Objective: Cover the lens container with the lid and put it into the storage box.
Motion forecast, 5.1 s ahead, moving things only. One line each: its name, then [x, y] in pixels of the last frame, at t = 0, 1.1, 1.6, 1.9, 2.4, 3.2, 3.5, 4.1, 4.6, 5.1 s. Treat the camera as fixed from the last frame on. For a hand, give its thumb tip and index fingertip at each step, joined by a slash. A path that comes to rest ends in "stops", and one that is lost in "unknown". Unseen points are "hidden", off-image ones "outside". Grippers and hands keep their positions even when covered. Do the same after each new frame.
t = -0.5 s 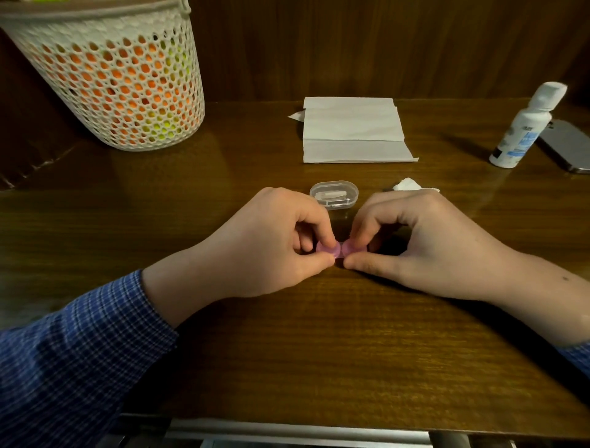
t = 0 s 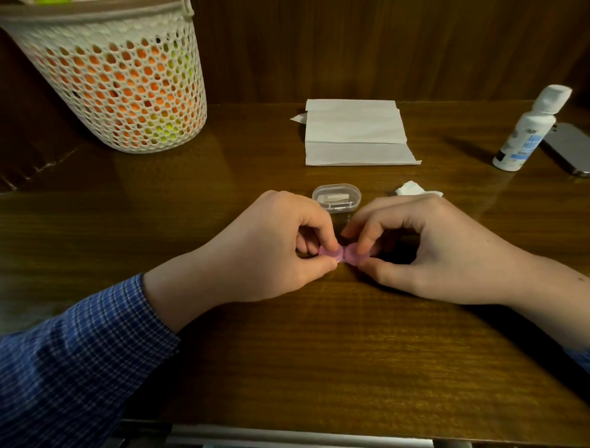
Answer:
left hand: [336, 262]/[342, 254] [337, 264]/[343, 254] [336, 264]/[342, 254] [336, 263]/[343, 253] [337, 260]/[341, 253] [323, 217]/[329, 177] [327, 205]/[332, 185] [329, 215]/[318, 183] [324, 227]/[320, 178] [322, 227]/[318, 171]
right hand: [357, 269]/[355, 263] [350, 271]/[345, 259] [350, 271]/[339, 254] [348, 269]/[340, 261] [337, 261]/[337, 251] [339, 210]/[331, 191] [330, 204]/[318, 190] [328, 210]/[322, 209] [351, 179]/[339, 179] [362, 165]/[361, 158]

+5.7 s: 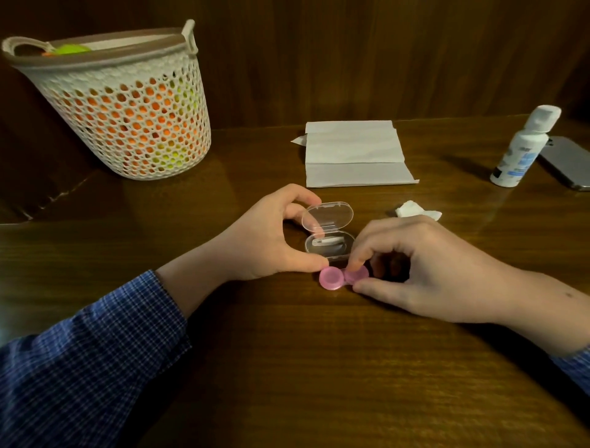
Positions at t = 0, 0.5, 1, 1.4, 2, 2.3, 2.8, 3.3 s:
pink contact lens case: [344, 277] [340, 251] [337, 250] [337, 249] [337, 252] [338, 252] [339, 252] [338, 237]
clear plastic storage box with hinged lid: [329, 237] [334, 240] [336, 241] [337, 243] [337, 249] [338, 249] [339, 249] [339, 237]
left hand: [327, 267]/[323, 203] [327, 267]/[324, 202] [328, 266]/[326, 203] [330, 264]/[330, 219] [327, 242]/[337, 237] [327, 242]/[338, 239] [327, 243]/[338, 240] [329, 247]/[338, 225]
right hand: [353, 290]/[341, 278] [352, 254]/[335, 246] [347, 256]/[329, 244] [370, 217]/[363, 210] [355, 245]/[345, 241] [354, 247]/[343, 242] [352, 251]/[342, 243] [351, 248]/[344, 228]

